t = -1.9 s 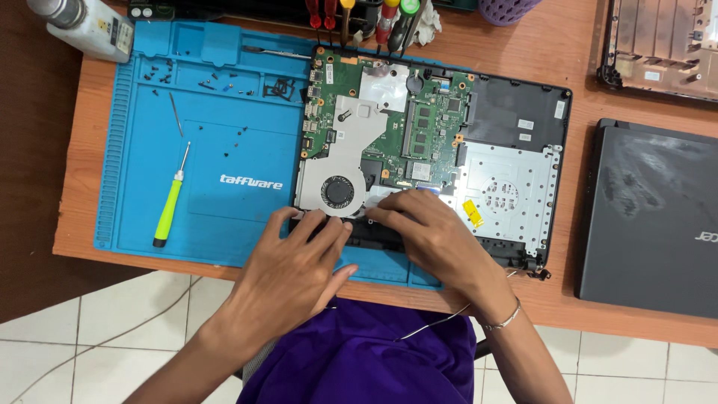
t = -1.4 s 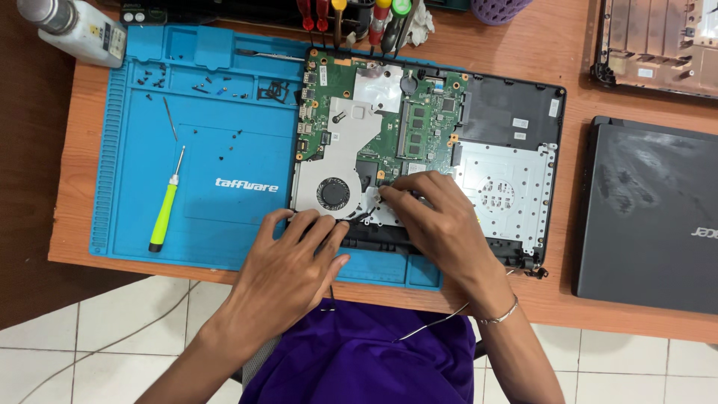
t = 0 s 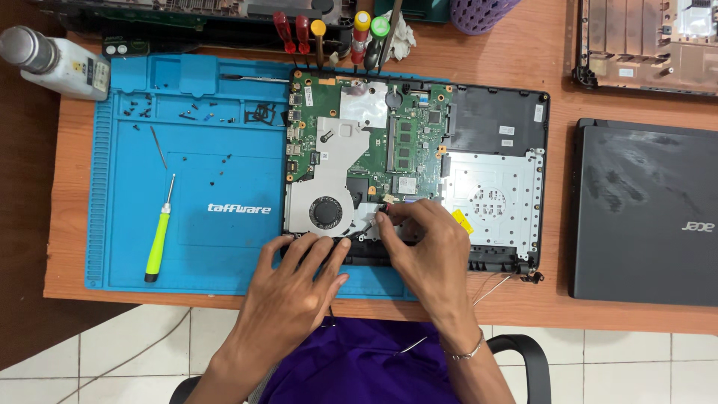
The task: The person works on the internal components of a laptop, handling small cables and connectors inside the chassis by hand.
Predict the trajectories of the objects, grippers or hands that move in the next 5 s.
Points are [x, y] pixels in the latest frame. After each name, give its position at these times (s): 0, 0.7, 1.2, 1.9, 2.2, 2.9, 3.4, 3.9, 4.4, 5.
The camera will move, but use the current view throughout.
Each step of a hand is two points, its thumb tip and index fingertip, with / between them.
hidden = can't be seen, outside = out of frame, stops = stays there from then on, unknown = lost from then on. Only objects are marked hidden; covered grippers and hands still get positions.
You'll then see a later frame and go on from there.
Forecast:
right hand: [381, 217]/[391, 214] [394, 208]/[392, 190] [384, 219]/[387, 205] [386, 219]/[386, 197] [388, 219]/[379, 197] [380, 211]/[376, 199] [379, 221]/[374, 197] [373, 227]/[378, 210] [365, 226]/[371, 203] [387, 218]/[385, 192]

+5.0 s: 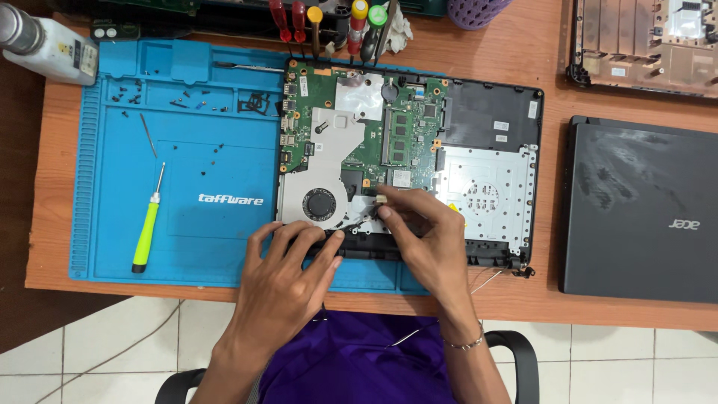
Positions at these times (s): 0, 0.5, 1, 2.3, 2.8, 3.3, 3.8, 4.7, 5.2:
black cable with white connector: [366, 217] [366, 216] [365, 215] [372, 203] [373, 205] [370, 213] [369, 214] [370, 211] [372, 206]
left hand: [335, 264]/[337, 235] [336, 265]/[338, 236] [346, 248]/[340, 235] [375, 217]/[365, 217] [376, 218]/[367, 217] [364, 207]/[360, 203] stops
right hand: [382, 210]/[381, 184] [379, 211]/[376, 187] [384, 213]/[375, 188] [382, 207]/[380, 197] stops

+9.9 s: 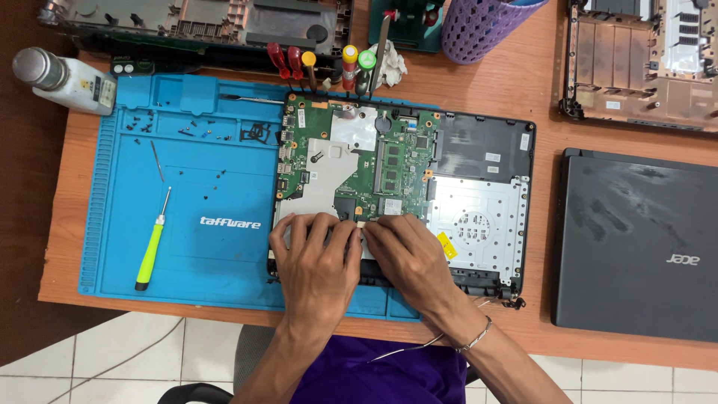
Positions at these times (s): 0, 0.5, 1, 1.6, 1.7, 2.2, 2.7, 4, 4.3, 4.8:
left hand: [356, 234]/[350, 227] [355, 234]/[348, 229] [353, 232]/[347, 229] [354, 234]/[348, 229] [354, 234]/[348, 229] [349, 241]/[343, 237] [358, 251]/[350, 244] [354, 237]/[349, 230] stops

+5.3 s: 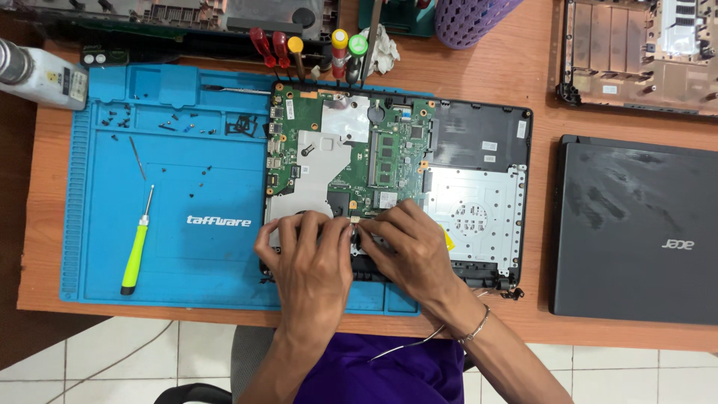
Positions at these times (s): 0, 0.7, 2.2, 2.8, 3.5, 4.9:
left hand: [350, 229]/[346, 222] [352, 228]/[345, 223] [350, 227]/[345, 220] [351, 226]/[345, 220] [347, 228]/[351, 208] [352, 227]/[353, 209]

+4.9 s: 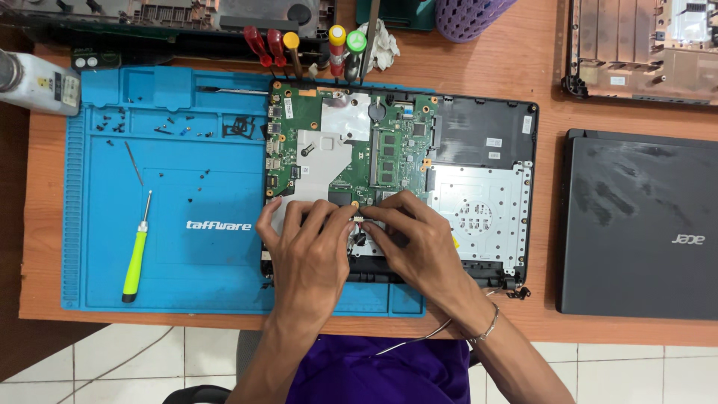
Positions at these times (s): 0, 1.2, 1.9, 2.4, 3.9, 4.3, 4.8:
black cable with white connector: [359, 233] [360, 234] [360, 235] [358, 235] [345, 248] [343, 247] [318, 245]
left hand: [351, 226]/[352, 207] [350, 221]/[354, 213] [353, 221]/[353, 214] [348, 219]/[354, 213] [337, 276]/[342, 258] [321, 266]/[333, 251] [261, 261]/[259, 249]
right hand: [365, 228]/[364, 209] [367, 225]/[366, 210] [368, 224]/[367, 211] [366, 224]/[365, 210] [378, 245]/[356, 225] [371, 244]/[355, 229] [351, 260]/[339, 246]

